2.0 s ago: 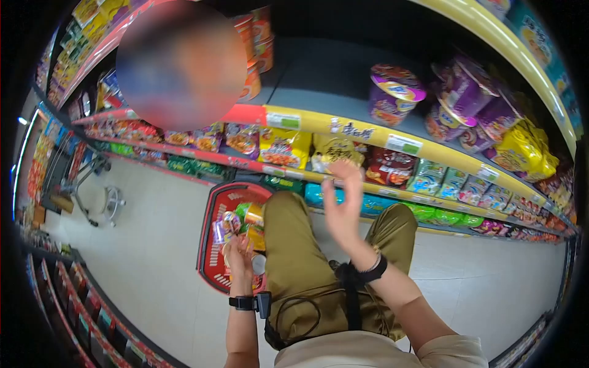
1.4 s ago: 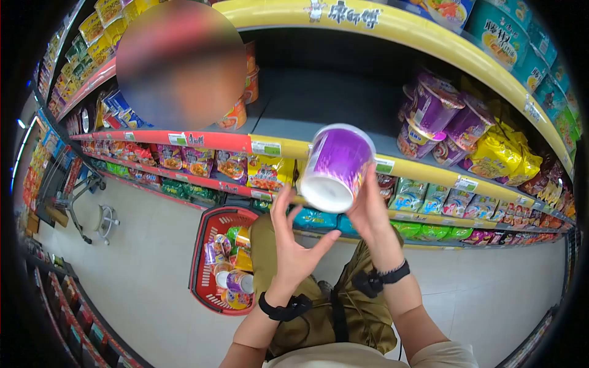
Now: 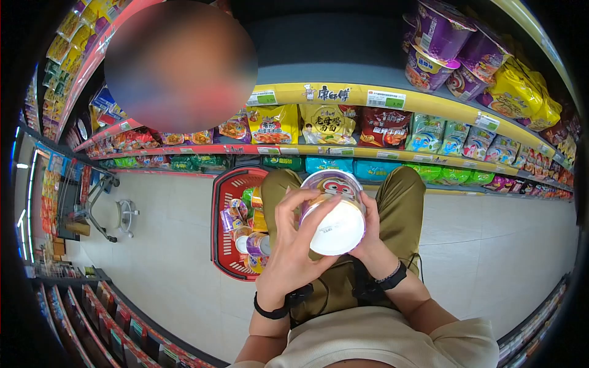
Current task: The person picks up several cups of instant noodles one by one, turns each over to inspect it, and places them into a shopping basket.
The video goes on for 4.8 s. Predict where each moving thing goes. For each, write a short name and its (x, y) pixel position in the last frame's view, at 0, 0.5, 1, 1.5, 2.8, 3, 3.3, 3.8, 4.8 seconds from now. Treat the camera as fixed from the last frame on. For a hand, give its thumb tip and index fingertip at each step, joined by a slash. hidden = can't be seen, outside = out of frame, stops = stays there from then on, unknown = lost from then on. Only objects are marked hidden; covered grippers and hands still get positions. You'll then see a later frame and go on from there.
purple instant noodle cup: (332, 212) (330, 211) (261, 210) hidden hidden (256, 188) stops
purple instant noodle cup: (443, 30) (443, 30) (443, 30) (443, 30) (415, 53) (356, 131) (332, 173) (330, 181) (240, 224)
left hand: (337, 248)/(334, 200) (333, 244)/(323, 195) (256, 217)/(235, 202) (236, 227)/(240, 224) (392, 163)/(360, 122) (385, 184)/(302, 123) (365, 206)/(291, 165) unknown
right hand: (363, 191)/(324, 187) (360, 191)/(324, 187) (272, 197)/(263, 203) (251, 234)/(250, 221) (429, 89)/(465, 70) (402, 143)/(382, 121) (368, 171)/(345, 168) (370, 172)/(339, 170) (253, 238)/(253, 221)

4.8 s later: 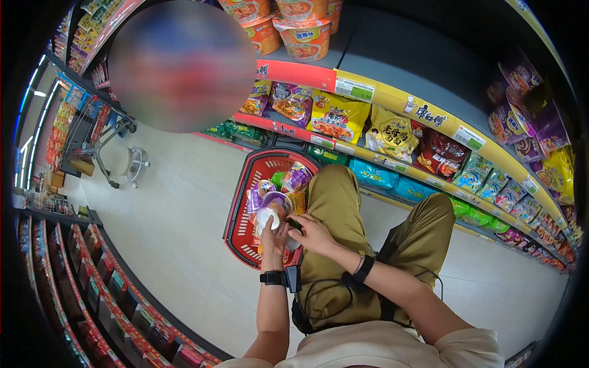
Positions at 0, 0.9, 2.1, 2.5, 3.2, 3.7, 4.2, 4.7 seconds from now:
purple instant noodle cup: (272, 212) (274, 193) stops
purple instant noodle cup: (507, 122) (504, 123) (418, 212) (428, 211) (433, 253) (435, 249) (412, 232) (338, 203)
left hand: (271, 215)/(273, 216) (459, 219)/(461, 205) (451, 259)/(421, 196) (441, 260)/(411, 192) (436, 282)/(432, 224) (433, 277)/(429, 221) (404, 256)/(400, 200) (342, 229)/(317, 187)
right hand: (290, 232)/(292, 213) (511, 128)/(536, 128) (458, 199)/(432, 205) (466, 205)/(460, 187) (452, 195)/(441, 211) (450, 192)/(438, 207) (426, 182)/(419, 176) (348, 179)/(348, 172)

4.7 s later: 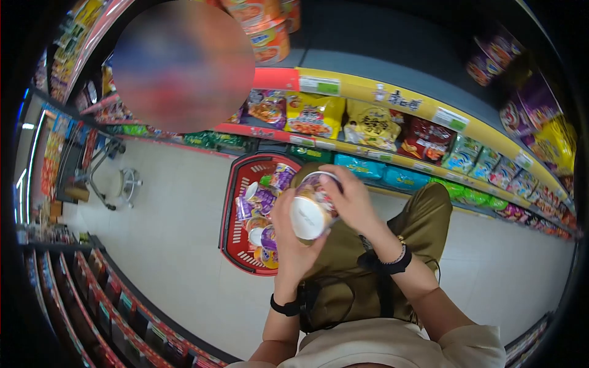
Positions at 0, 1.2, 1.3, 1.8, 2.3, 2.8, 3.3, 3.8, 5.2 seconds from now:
purple instant noodle cup: (315, 204) hidden hidden hidden hidden (267, 223) stops
purple instant noodle cup: (500, 47) (500, 47) (501, 50) (486, 46) (486, 46) (469, 112) (382, 215) (407, 220) (272, 191)
purple instant noodle cup: (483, 67) (483, 67) (486, 68) (470, 71) (469, 78) stops
left hand: (324, 230)/(290, 192) (446, 113)/(442, 79) (452, 106)/(444, 76) (444, 116)/(430, 80) (448, 118)/(430, 76) (465, 185)/(419, 110) (413, 251)/(364, 192) (408, 267)/(380, 215) (278, 208)/(248, 193)
right hand: (323, 179)/(324, 171) (473, 78)/(498, 72) (479, 68)/(513, 72) (467, 73)/(503, 67) (476, 75)/(521, 69) (511, 127)/(483, 103) (418, 204)/(382, 207) (435, 190)/(403, 184) (286, 205)/(293, 179)

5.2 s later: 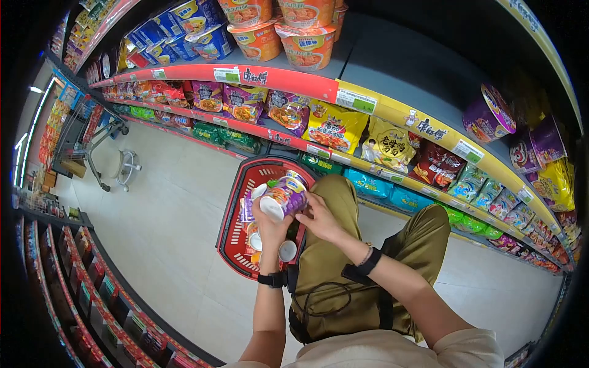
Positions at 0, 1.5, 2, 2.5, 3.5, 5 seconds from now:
purple instant noodle cup: (283, 198) (265, 172) stops
purple instant noodle cup: (488, 115) (457, 165) (423, 211) (406, 217) (240, 246) (240, 246)
purple instant noodle cup: (548, 140) (548, 140) (548, 140) (548, 140) (548, 140) (424, 213)
left hand: (289, 215)/(260, 196) (463, 226)/(439, 157) (445, 256)/(427, 221) (432, 260)/(404, 218) (255, 224)/(237, 219) (453, 248)/(440, 191)
right hand: (297, 214)/(306, 189) (489, 187)/(476, 168) (457, 209)/(442, 224) (445, 214)/(427, 215) (285, 252)/(277, 244) (456, 212)/(428, 200)

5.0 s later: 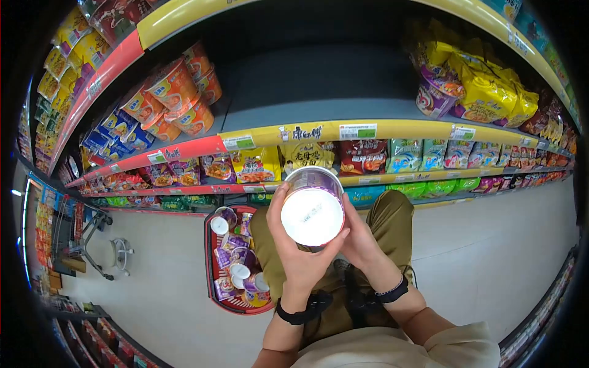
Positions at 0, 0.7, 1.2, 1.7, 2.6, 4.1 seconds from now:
purple instant noodle cup: (313, 209) (314, 216) (303, 231) (247, 235) (247, 227) (249, 226)
purple instant noodle cup: (436, 96) (436, 96) (436, 96) (436, 96) (436, 96) (312, 223)
left hand: (344, 230)/(280, 190) (336, 249)/(276, 207) (327, 256)/(284, 215) (257, 250)/(223, 234) (246, 235)/(235, 226) (344, 246)/(277, 208)
right hand: (348, 194)/(320, 195) (344, 230)/(337, 200) (303, 263)/(309, 227) (262, 251)/(264, 225) (274, 232)/(270, 224) (347, 208)/(329, 213)

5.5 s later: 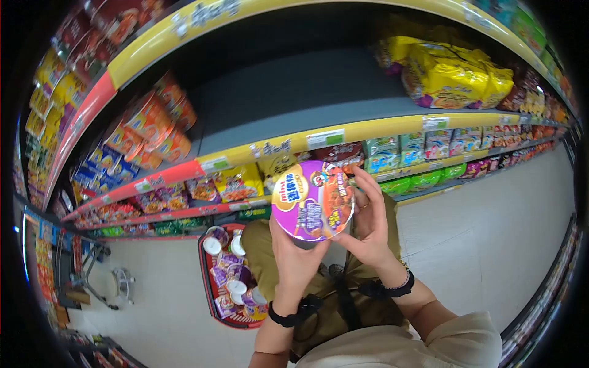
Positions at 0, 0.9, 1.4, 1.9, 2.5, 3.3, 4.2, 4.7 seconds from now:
purple instant noodle cup: (313, 202) (393, 86) stops
left hand: (329, 233)/(286, 202) (399, 113)/(378, 83) (396, 111)/(374, 87) (396, 115)/(376, 85) (394, 108)/(374, 82) (396, 117)/(370, 68) (396, 112)/(370, 74) (398, 113)/(374, 82)
right hand: (333, 230)/(349, 180) (408, 114)/(421, 94) (412, 113)/(423, 102) (413, 108)/(426, 90) (415, 110)/(420, 97) (415, 112)/(433, 91) stops

